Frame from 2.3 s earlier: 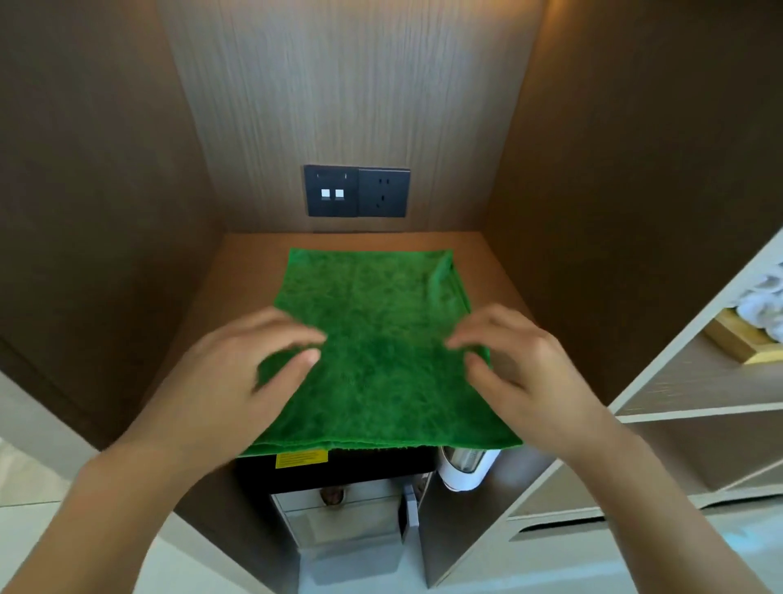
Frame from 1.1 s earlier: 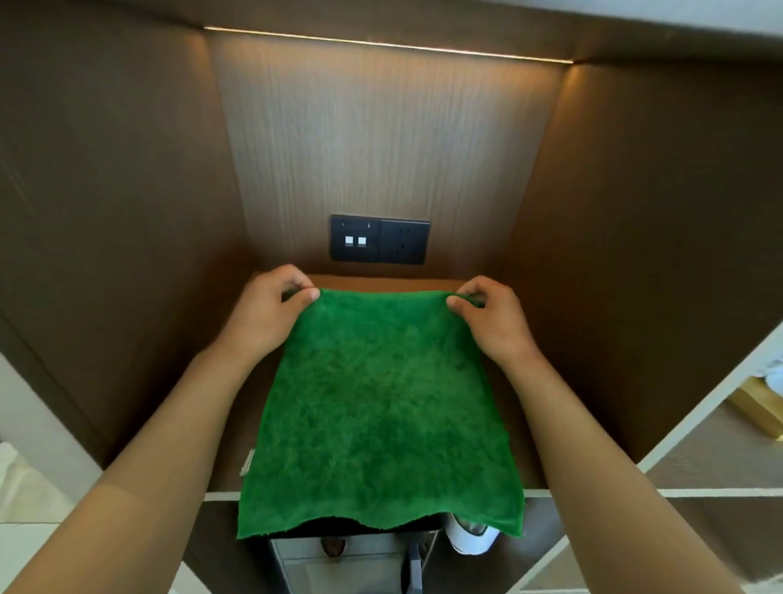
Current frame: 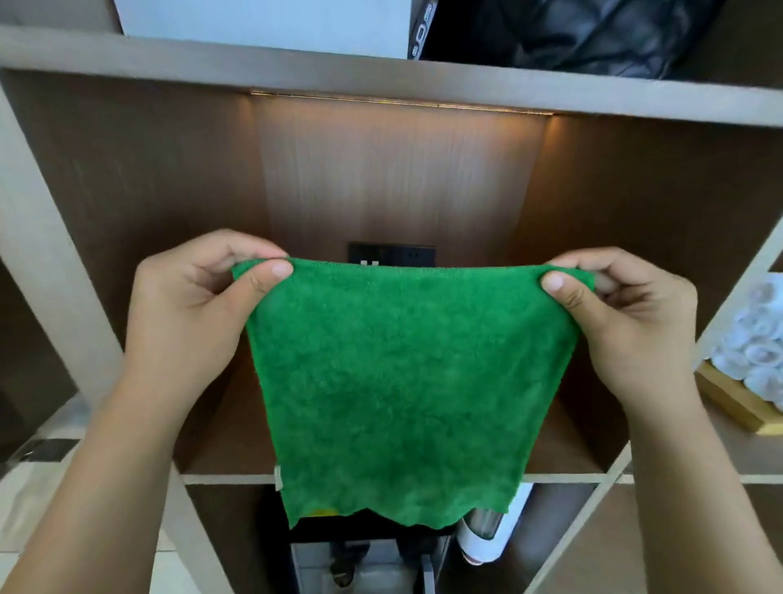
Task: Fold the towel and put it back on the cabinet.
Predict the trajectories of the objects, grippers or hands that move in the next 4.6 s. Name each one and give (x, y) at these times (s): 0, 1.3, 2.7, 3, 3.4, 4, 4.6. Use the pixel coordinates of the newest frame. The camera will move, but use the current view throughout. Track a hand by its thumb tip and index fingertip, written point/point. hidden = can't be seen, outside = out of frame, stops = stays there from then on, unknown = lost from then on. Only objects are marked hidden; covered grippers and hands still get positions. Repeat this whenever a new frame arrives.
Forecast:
green towel: (410, 386) (396, 418) (406, 372) (412, 372) (411, 375) (413, 386) (404, 389)
left hand: (283, 266)/(285, 257) (385, 356)/(374, 328) (382, 422)/(389, 415) (367, 404)/(372, 402) (332, 419)/(343, 414) (326, 459)/(344, 457) (399, 368)/(381, 334)
right hand: (546, 280)/(551, 272) (404, 354)/(406, 329) (429, 429)/(422, 422) (402, 424)/(405, 407) (504, 404)/(481, 393) (521, 447)/(498, 446) (416, 377)/(427, 339)

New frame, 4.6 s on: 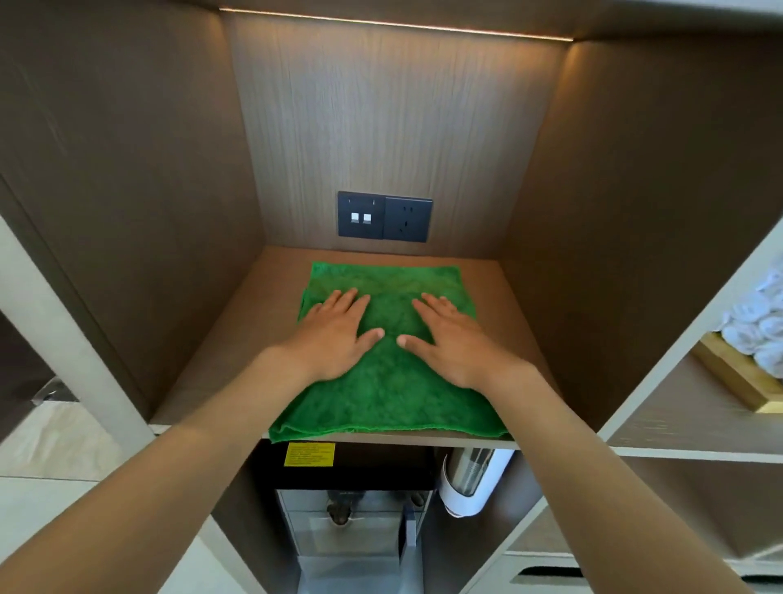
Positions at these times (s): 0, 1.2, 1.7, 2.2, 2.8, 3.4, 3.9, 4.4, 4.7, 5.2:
green towel: (387, 349) (387, 394) (380, 393) (394, 405) (390, 407) (394, 423) (385, 363) (368, 371) (386, 384) (387, 402)
left hand: (382, 328)/(366, 292) (394, 394)/(375, 330) (369, 390)/(349, 331) (372, 411)/(360, 349) (352, 439)/(353, 379) (329, 384)/(316, 383) (279, 313)/(286, 300) (338, 375)/(341, 336) (346, 363)/(355, 361) (360, 402)/(368, 358)
right hand: (399, 338)/(416, 299) (404, 392)/(390, 342) (375, 392)/(375, 346) (439, 428)/(444, 362) (443, 447)/(435, 376) (472, 387)/(471, 385) (463, 296)/(464, 280) (385, 367)/(381, 335) (419, 347)/(412, 320) (414, 385)/(400, 350)

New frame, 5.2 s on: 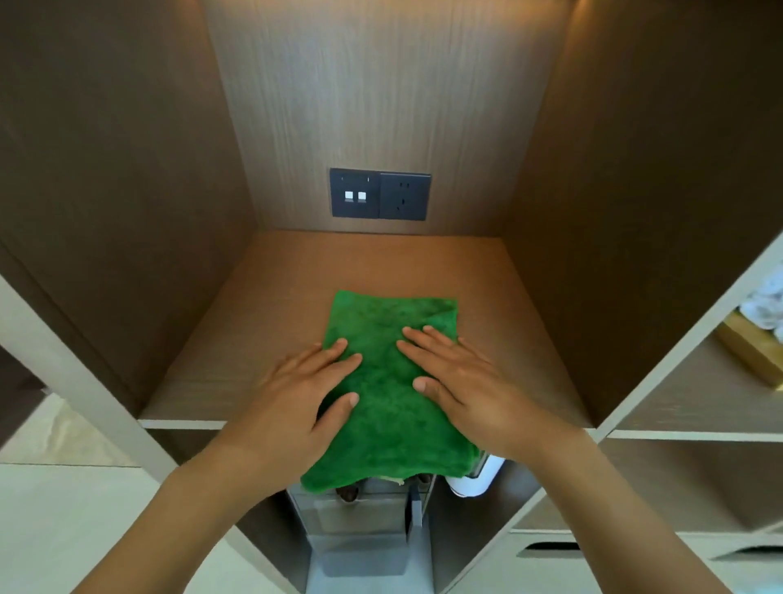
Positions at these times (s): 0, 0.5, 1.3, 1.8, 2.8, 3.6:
green towel: (387, 389) (392, 400) (399, 358) (398, 351) (472, 291) (471, 247)
left hand: (356, 393)/(365, 345) (351, 432)/(354, 400) (351, 319)/(360, 289) (345, 388)/(373, 360) (455, 347)/(458, 303) (454, 294)/(459, 256)
right hand: (414, 372)/(399, 335) (428, 433)/(414, 376) (449, 313)/(441, 289) (435, 397)/(408, 359) (463, 345)/(480, 300) (462, 287)/(477, 256)

